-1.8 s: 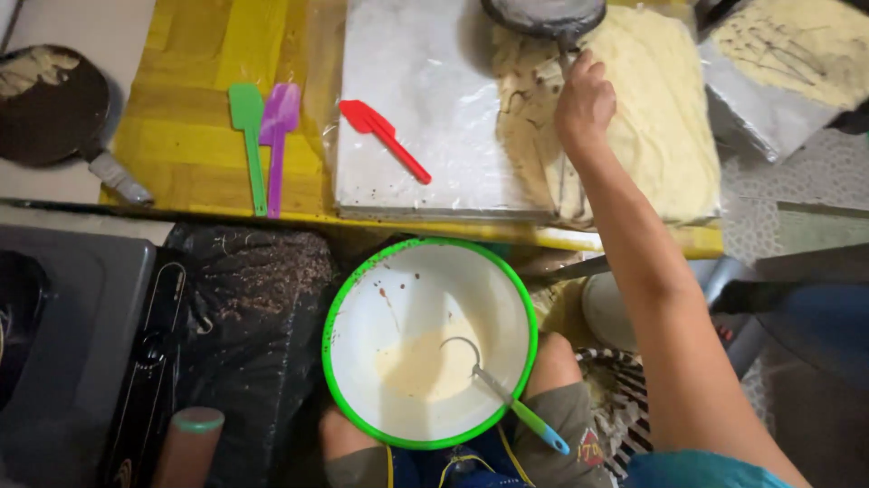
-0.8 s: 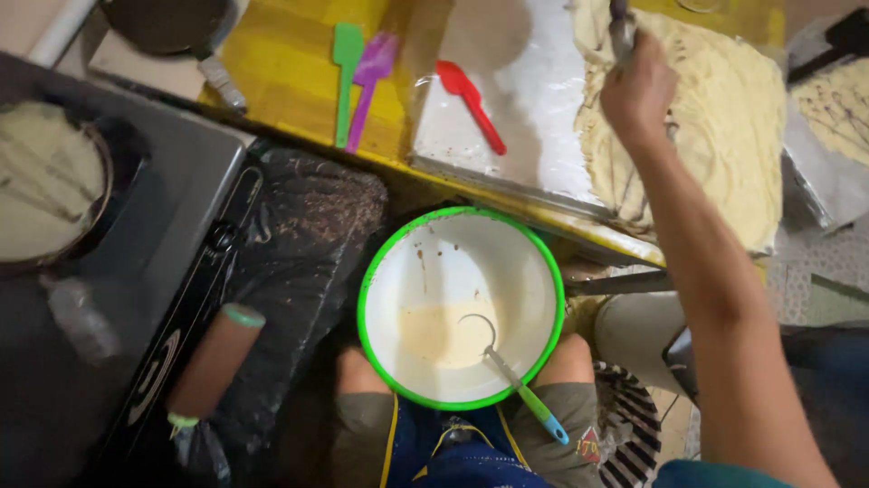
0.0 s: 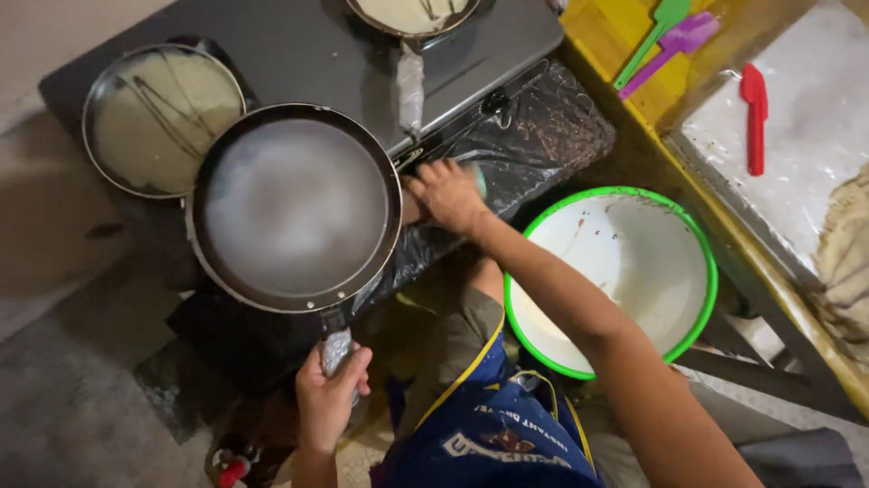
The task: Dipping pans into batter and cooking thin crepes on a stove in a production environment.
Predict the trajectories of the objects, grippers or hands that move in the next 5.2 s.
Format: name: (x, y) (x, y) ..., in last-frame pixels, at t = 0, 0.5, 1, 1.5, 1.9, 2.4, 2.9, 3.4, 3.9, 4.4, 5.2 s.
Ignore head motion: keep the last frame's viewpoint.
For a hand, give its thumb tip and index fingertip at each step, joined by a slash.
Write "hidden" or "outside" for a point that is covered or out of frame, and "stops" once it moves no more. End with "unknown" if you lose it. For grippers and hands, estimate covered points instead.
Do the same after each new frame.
frying pan with wrapped handle: (295, 206) (581, 299) (616, 314) (332, 167) (404, 192) (561, 259) (593, 259) (577, 233) (608, 217) (615, 307) (666, 309)
ladle with green handle: (593, 362) (593, 362) (593, 362) (593, 362) (593, 362) (632, 347) (677, 355) (695, 293) (684, 319) (660, 321) (750, 313)
chocolate sauce squeeze bottle: (432, 194) (616, 348) (673, 392) (499, 227) (471, 213) (436, 194) stops
left hand: (366, 349)/(360, 352) (516, 377)/(500, 390) (546, 382)/(530, 392) (384, 345)/(387, 348) (409, 355)/(413, 351) (502, 337)/(480, 342) (533, 313)/(515, 320) (530, 288)/(520, 311) (559, 324)/(555, 334) (570, 337)/(545, 347) (590, 395)/(576, 398)
right hand: (432, 211)/(410, 180) (618, 381)/(644, 339) (671, 414)/(705, 384) (476, 238)/(466, 217) (523, 338)/(537, 317) (674, 396)/(677, 388) (750, 451)/(744, 403) (746, 385)/(754, 347) (753, 424)/(747, 381) (699, 402)/(708, 372) (802, 436)/(809, 388)

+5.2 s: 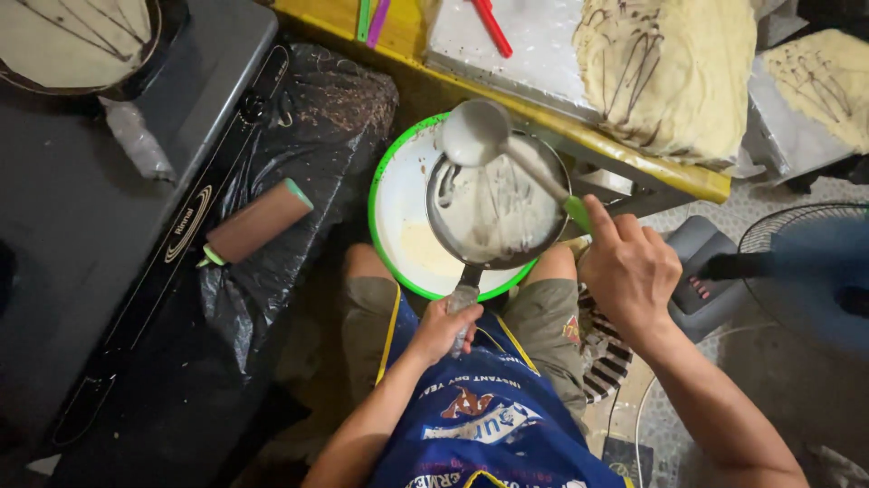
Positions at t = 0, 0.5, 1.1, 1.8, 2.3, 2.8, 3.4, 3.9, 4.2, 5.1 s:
frying pan with wrapped handle: (497, 201) (493, 186) (439, 202) (462, 225) (451, 214) (482, 215) (449, 211) (451, 214) (462, 202) (91, 20)
frying pan with wrapped handle: (75, 38) (75, 38) (75, 38) (75, 38) (75, 38) (75, 38) (75, 38) (75, 38) (75, 38) (415, 7)
ladle with green handle: (532, 167) (513, 187) (520, 253) (514, 255) (539, 211) (532, 194) (545, 236) (492, 273) (491, 271) (488, 266)
left hand: (481, 305)/(475, 315) (460, 296)/(450, 305) (413, 288)/(395, 305) (401, 302)/(384, 299) (418, 284)/(414, 297) (441, 285)/(438, 302) (415, 295)/(390, 299) (412, 289)/(392, 291) (438, 284)/(436, 304) (139, 99)/(173, 107)
right hand: (606, 237)/(587, 199) (595, 248)/(578, 216) (551, 290)/(550, 275) (540, 298)/(531, 274) (572, 275)/(577, 247) (561, 256)/(568, 233) (569, 283)/(578, 271) (519, 306)/(522, 288) (305, 195)/(305, 183) (510, 94)/(470, 94)

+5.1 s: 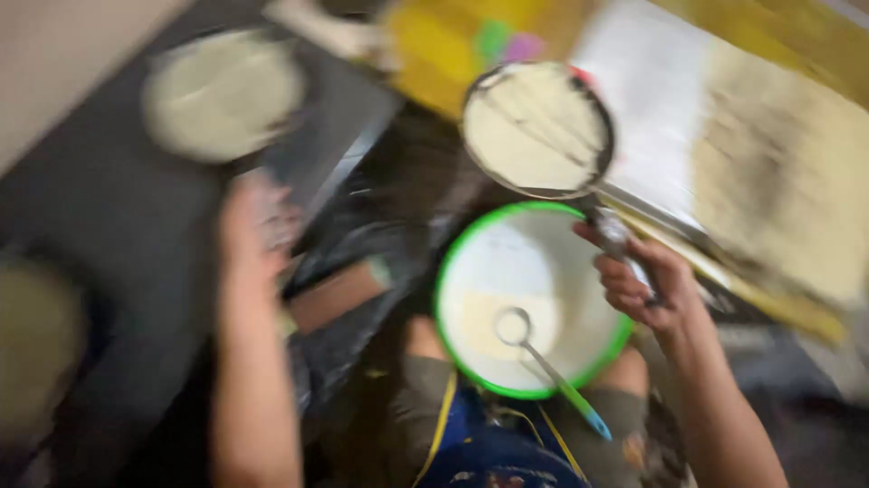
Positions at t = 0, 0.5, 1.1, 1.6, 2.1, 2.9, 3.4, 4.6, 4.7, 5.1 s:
frying pan with wrapped handle: (224, 95) (231, 125) (238, 160) stops
frying pan with wrapped handle: (538, 130) (763, 97) (523, 178) (263, 266) (288, 322) (551, 333) (171, 331) (475, 311) (486, 310) (512, 298)
ladle with green handle: (547, 366) (547, 366) (547, 366) (547, 366) (547, 366) (547, 366) (547, 366) (577, 371) (592, 374) (621, 391)
chocolate sauce squeeze bottle: (337, 294) (337, 294) (337, 294) (382, 290) (434, 286) (624, 416) (392, 296) (332, 295) stops
left hand: (252, 181)/(278, 184) (179, 196)/(222, 199) (289, 293)/(350, 294) (423, 394)/(406, 369) (351, 467)/outside (520, 443)/(504, 461) (327, 487)/outside (443, 420)/(418, 433) (444, 416)/(414, 425) (464, 379)/(438, 376)
right hand: (635, 249)/(584, 230) (783, 168)/(817, 130) (819, 125)/(812, 99) (413, 350)/(401, 349) (417, 328)/(432, 274) (620, 440)/(649, 403) (363, 321)/(361, 298) (618, 401)/(622, 384) (647, 413)/(651, 393) (695, 448)/(693, 416)

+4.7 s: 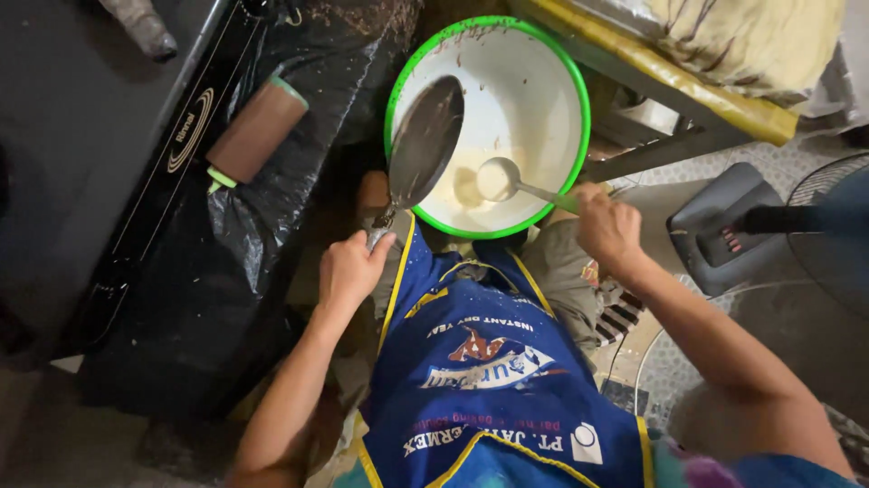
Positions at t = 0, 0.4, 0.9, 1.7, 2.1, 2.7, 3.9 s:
frying pan with wrapped handle: (426, 141) (453, 127) (425, 100) (468, 77) (506, 145) (490, 138) (463, 140)
ladle with green handle: (536, 191) (555, 184) (531, 124) (526, 145) (541, 134) (583, 134) (504, 214)
left hand: (391, 238)/(367, 255) (408, 204)/(384, 210) (404, 173)/(406, 203) (459, 184)/(460, 208) (469, 212)/(453, 236) (449, 221)/(436, 237) (386, 223)/(388, 226)
right hand: (589, 219)/(592, 202) (623, 223)/(624, 200) (600, 194)/(598, 151) (594, 223)/(593, 183) (592, 207)/(599, 178) (619, 205)/(629, 182) (304, 286)/(302, 264)

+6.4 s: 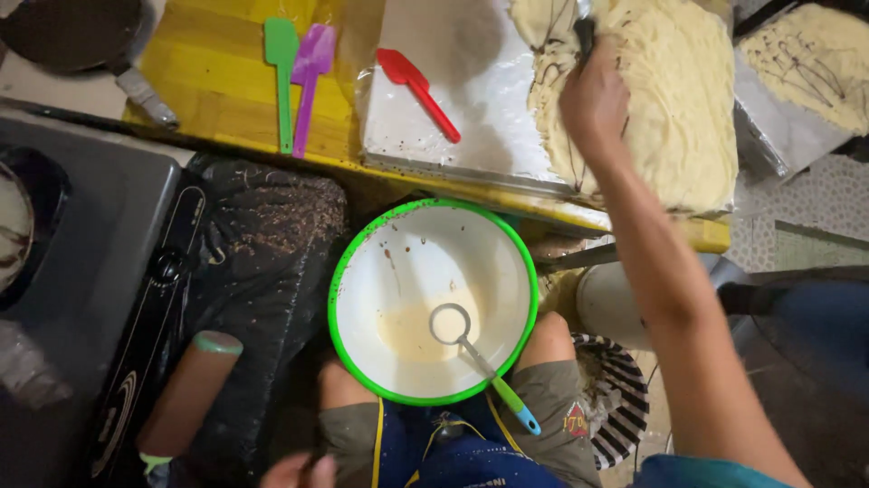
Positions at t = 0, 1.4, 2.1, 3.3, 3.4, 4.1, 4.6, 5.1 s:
frying pan with black handle: (584, 27) (414, 382) (381, 380) (205, 432) outside (303, 377) (384, 332) (403, 321)
ladle with green handle: (482, 363) (482, 363) (482, 363) (482, 363) (482, 363) (479, 365) (511, 350) (482, 361)
chocolate sauce squeeze bottle: (190, 396) (443, 400) (486, 366) (288, 412) (254, 370) (197, 412) stops
left hand: (341, 451)/(319, 441) outside outside outside outside outside (358, 440)/(347, 452) (381, 407)/(386, 428)
right hand: (581, 72)/(583, 51) (466, 423)/(466, 383) (453, 390)/(488, 321) (259, 463)/(285, 361) (230, 418)/(242, 335) (509, 390)/(510, 378) (571, 377)/(570, 356) (572, 423)/(556, 387)

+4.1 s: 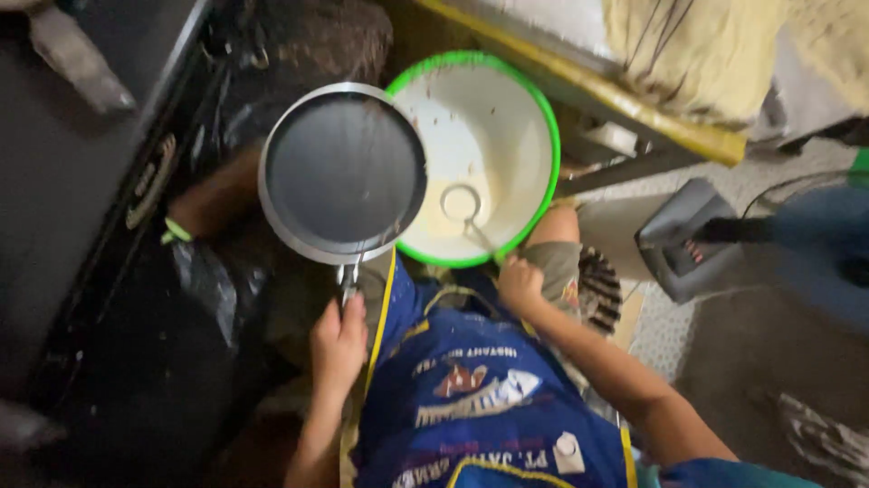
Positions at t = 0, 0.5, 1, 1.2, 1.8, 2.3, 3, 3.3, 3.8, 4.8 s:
frying pan with black handle: (344, 172) (418, 163) (439, 155) (407, 140) (431, 139) (467, 196) (450, 180) (399, 172) (422, 175) (496, 177)
ladle with green handle: (483, 240) (524, 212) (515, 181) (513, 161) (525, 173) (523, 184) (561, 174) (514, 220) (539, 200) (547, 176)
left hand: (352, 298)/(361, 316) (381, 251)/(364, 268) (405, 229)/(404, 253) (389, 216)/(392, 240) (432, 253)/(439, 272) (430, 242)/(425, 263) (432, 275)/(437, 293) (397, 281)/(401, 301) (413, 266)/(412, 288) (455, 269)/(452, 289)
right hand: (508, 263)/(511, 253) (580, 235)/(581, 221) (592, 237)/(586, 203) (590, 225)/(581, 189) (612, 242)/(602, 211) (589, 251)/(588, 220) (609, 240)/(617, 215) (552, 259)/(548, 240) (589, 257)/(592, 236) (600, 261)/(607, 228)

